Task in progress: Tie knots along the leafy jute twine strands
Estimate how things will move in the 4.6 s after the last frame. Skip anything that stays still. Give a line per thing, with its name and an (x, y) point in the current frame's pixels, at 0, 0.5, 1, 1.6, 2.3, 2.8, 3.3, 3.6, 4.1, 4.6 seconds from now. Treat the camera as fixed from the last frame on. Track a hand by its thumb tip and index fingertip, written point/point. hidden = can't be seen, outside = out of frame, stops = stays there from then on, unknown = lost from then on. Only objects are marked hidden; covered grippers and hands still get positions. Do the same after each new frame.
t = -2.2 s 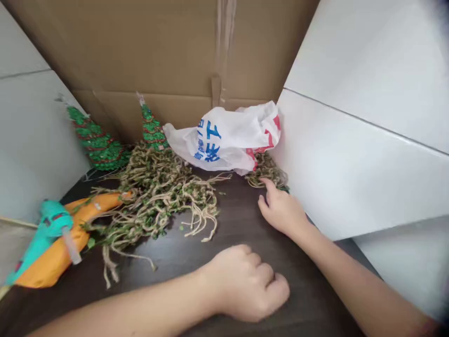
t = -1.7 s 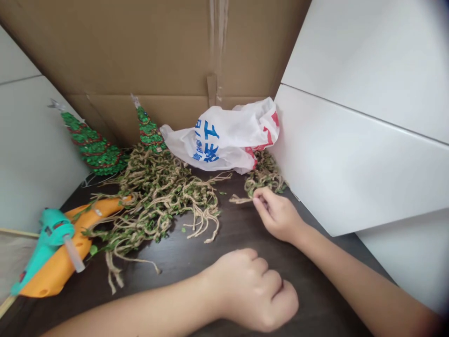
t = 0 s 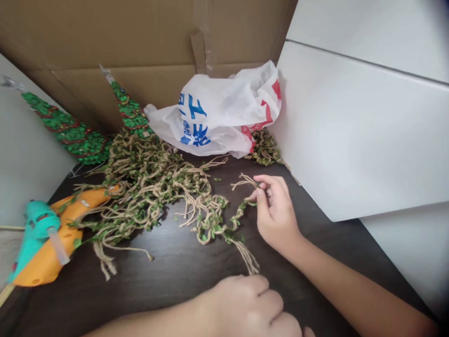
leafy jute twine strand: (223, 223) (225, 225) (251, 204) (240, 198) (235, 198) (240, 193) (235, 192) stops
left hand: (298, 316)/(271, 334) (304, 330)/outside (251, 218)/(247, 207) (230, 202)/(229, 203) (228, 194)/(231, 182) (229, 195)/(232, 189) (225, 191)/(230, 184) (227, 193)/(228, 195) stops
right hand: (261, 191)/(254, 179) (262, 192)/(258, 184) (259, 191)/(259, 186) (262, 178)/(268, 174) (238, 191)/(234, 186) (271, 171)/(261, 166) (234, 190)/(231, 190) (246, 179)/(246, 191) (274, 168)/(254, 189) (242, 198)/(235, 186)

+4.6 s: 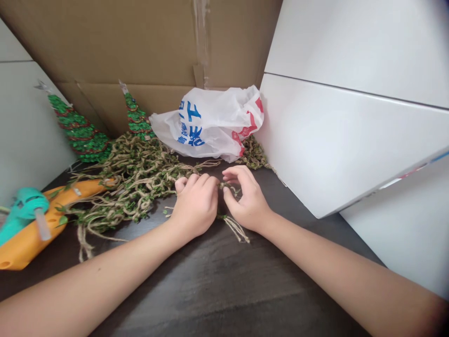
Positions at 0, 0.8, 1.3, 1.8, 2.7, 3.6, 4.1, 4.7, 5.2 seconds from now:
leafy jute twine strand: (223, 187) (222, 188) (232, 195) (221, 184) (222, 184) (224, 182) (222, 186) stops
left hand: (215, 188)/(218, 190) (214, 187)/(219, 190) (228, 201)/(230, 203) (217, 187)/(221, 187) (222, 183)/(214, 200) (220, 182)/(219, 185) (222, 185)/(218, 196) (224, 184)/(221, 196) (220, 182)/(222, 189)
right hand: (229, 191)/(222, 176) (232, 190)/(225, 195) (226, 184)/(229, 193) (221, 188)/(226, 198) (221, 189)/(216, 189) (241, 172)/(236, 182) (231, 186)/(215, 169) (228, 179)/(225, 184) (232, 177)/(225, 172)

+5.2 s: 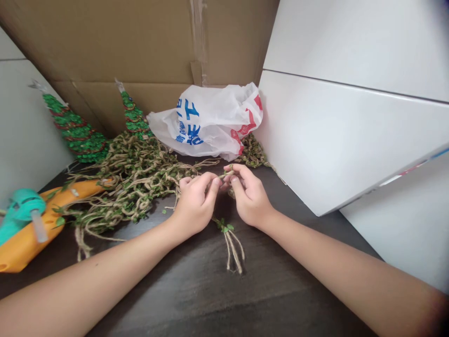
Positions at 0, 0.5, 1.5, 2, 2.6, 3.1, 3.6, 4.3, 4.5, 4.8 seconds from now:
leafy jute twine strand: (224, 185) (227, 192) (219, 191) (221, 193) (220, 194) (219, 193) (218, 199) (218, 199) (218, 200) (223, 195)
left hand: (219, 181)/(222, 188) (224, 190)/(228, 201) (216, 185)/(220, 198) (219, 182)/(215, 194) (218, 182)/(214, 195) (216, 179)/(214, 191) (217, 179)/(217, 189) (218, 181)/(220, 188) (218, 182)/(219, 190) (224, 188)/(222, 199)
right hand: (231, 175)/(225, 171) (229, 175)/(225, 177) (222, 189)/(219, 197) (223, 188)/(222, 197) (222, 188)/(233, 198) (230, 174)/(237, 192) (220, 184)/(229, 197) (222, 184)/(218, 179) (221, 183)/(221, 190) (228, 176)/(232, 189)

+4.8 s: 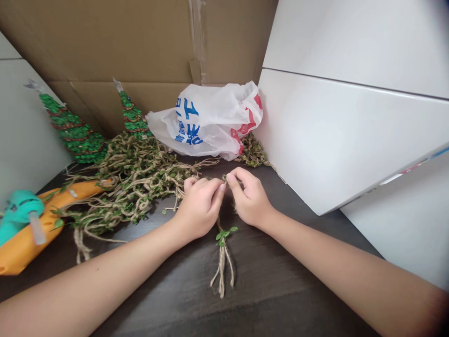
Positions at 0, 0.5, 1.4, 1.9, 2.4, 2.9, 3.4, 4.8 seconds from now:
left hand: (224, 188)/(222, 199) (219, 183)/(220, 191) (218, 183)/(212, 199) (220, 184)/(215, 197) (219, 181)/(220, 186) (221, 181)/(221, 185) (225, 188)/(225, 201) (221, 183)/(222, 183)
right hand: (228, 176)/(232, 189) (227, 179)/(228, 190) (220, 191)/(224, 201) (231, 183)/(235, 199) (232, 179)/(233, 160) (225, 181)/(222, 188) (224, 187)/(221, 194) (251, 161)/(244, 177)

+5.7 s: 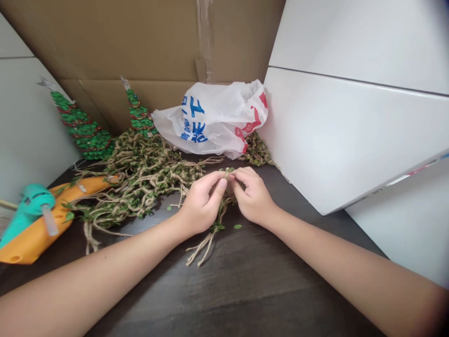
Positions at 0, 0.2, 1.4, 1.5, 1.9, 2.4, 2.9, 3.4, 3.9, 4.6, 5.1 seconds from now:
leafy jute twine strand: (227, 194) (227, 194) (230, 196) (229, 196) (221, 198) (230, 187) (227, 185) (227, 185) (228, 181) (228, 183) (231, 187)
left hand: (227, 181)/(234, 182) (226, 179)/(232, 176) (222, 177)/(225, 180) (218, 176)/(223, 173) (219, 178)/(222, 170) (233, 186)/(234, 193) (226, 180)/(233, 180) (227, 178)/(224, 192) (227, 180)/(229, 189) (229, 183)/(226, 193) (229, 187)/(222, 198)
right hand: (228, 179)/(224, 185) (227, 180)/(223, 186) (247, 161)/(257, 186) (249, 160)/(255, 184) (224, 186)/(224, 181) (233, 175)/(229, 177) (230, 178)/(229, 185) (229, 179)/(232, 188) (231, 179)/(225, 179) (233, 181)/(222, 184) (238, 181)/(235, 192)

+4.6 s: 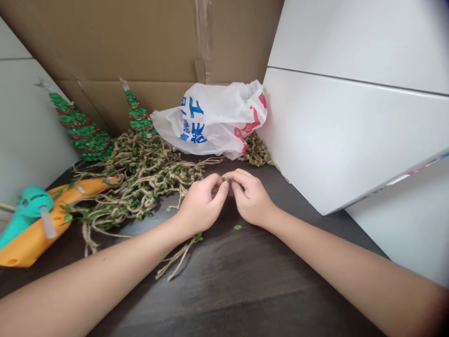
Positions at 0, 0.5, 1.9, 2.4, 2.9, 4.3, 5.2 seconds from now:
left hand: (229, 183)/(225, 194) (229, 188)/(222, 199) (223, 180)/(225, 182) (222, 183)/(225, 183) (222, 179)/(223, 175) (229, 183)/(228, 194) (229, 187)/(222, 200)
right hand: (233, 182)/(221, 185) (238, 182)/(235, 192) (229, 178)/(225, 182) (229, 179)/(228, 187) (233, 176)/(234, 188) (228, 182)/(233, 194) (226, 182)/(226, 189)

